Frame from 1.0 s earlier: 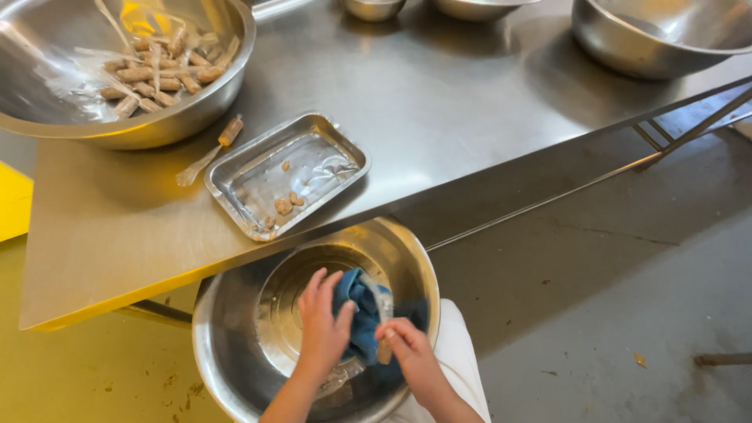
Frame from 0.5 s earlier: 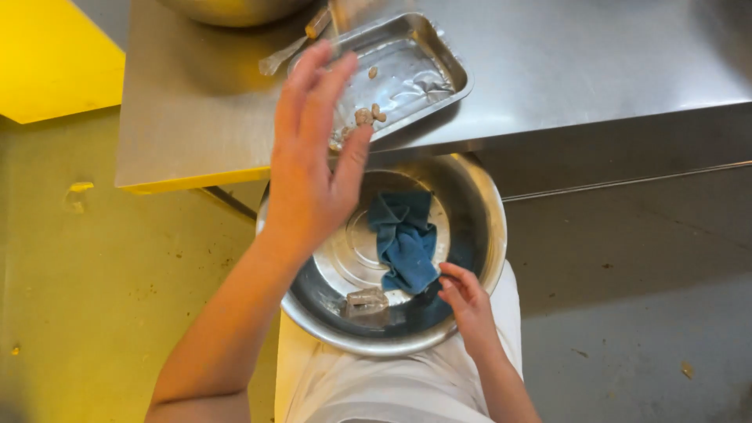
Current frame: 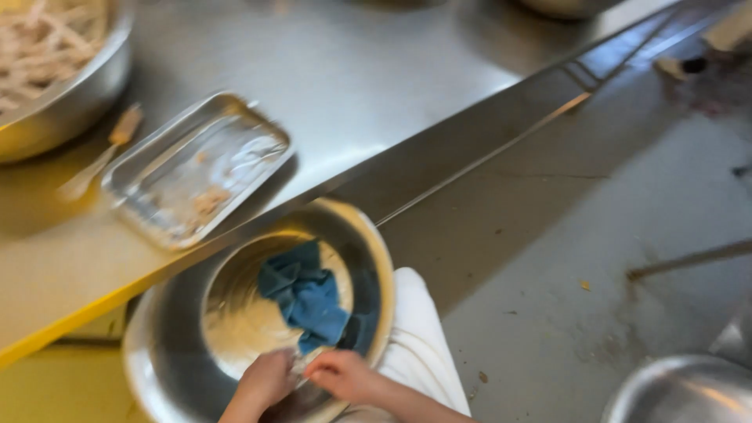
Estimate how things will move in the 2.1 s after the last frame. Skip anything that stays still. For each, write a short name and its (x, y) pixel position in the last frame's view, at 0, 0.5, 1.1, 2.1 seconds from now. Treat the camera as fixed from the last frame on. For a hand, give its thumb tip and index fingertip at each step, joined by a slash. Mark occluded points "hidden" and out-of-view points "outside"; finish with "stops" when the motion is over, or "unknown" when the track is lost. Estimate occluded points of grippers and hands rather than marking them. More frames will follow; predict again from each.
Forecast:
plastic-wrapped brown stick: (301, 368) (314, 326) (289, 371) (331, 331)
blue cloth: (304, 296) (304, 296) (304, 296) (275, 293)
left hand: (290, 370)/(290, 363) (316, 344)/(305, 338) (246, 291)/(265, 307) (318, 336)/(312, 326)
right hand: (313, 374)/(307, 375) (317, 305)/(309, 312) (287, 342)/(284, 355) (346, 332)/(349, 345)

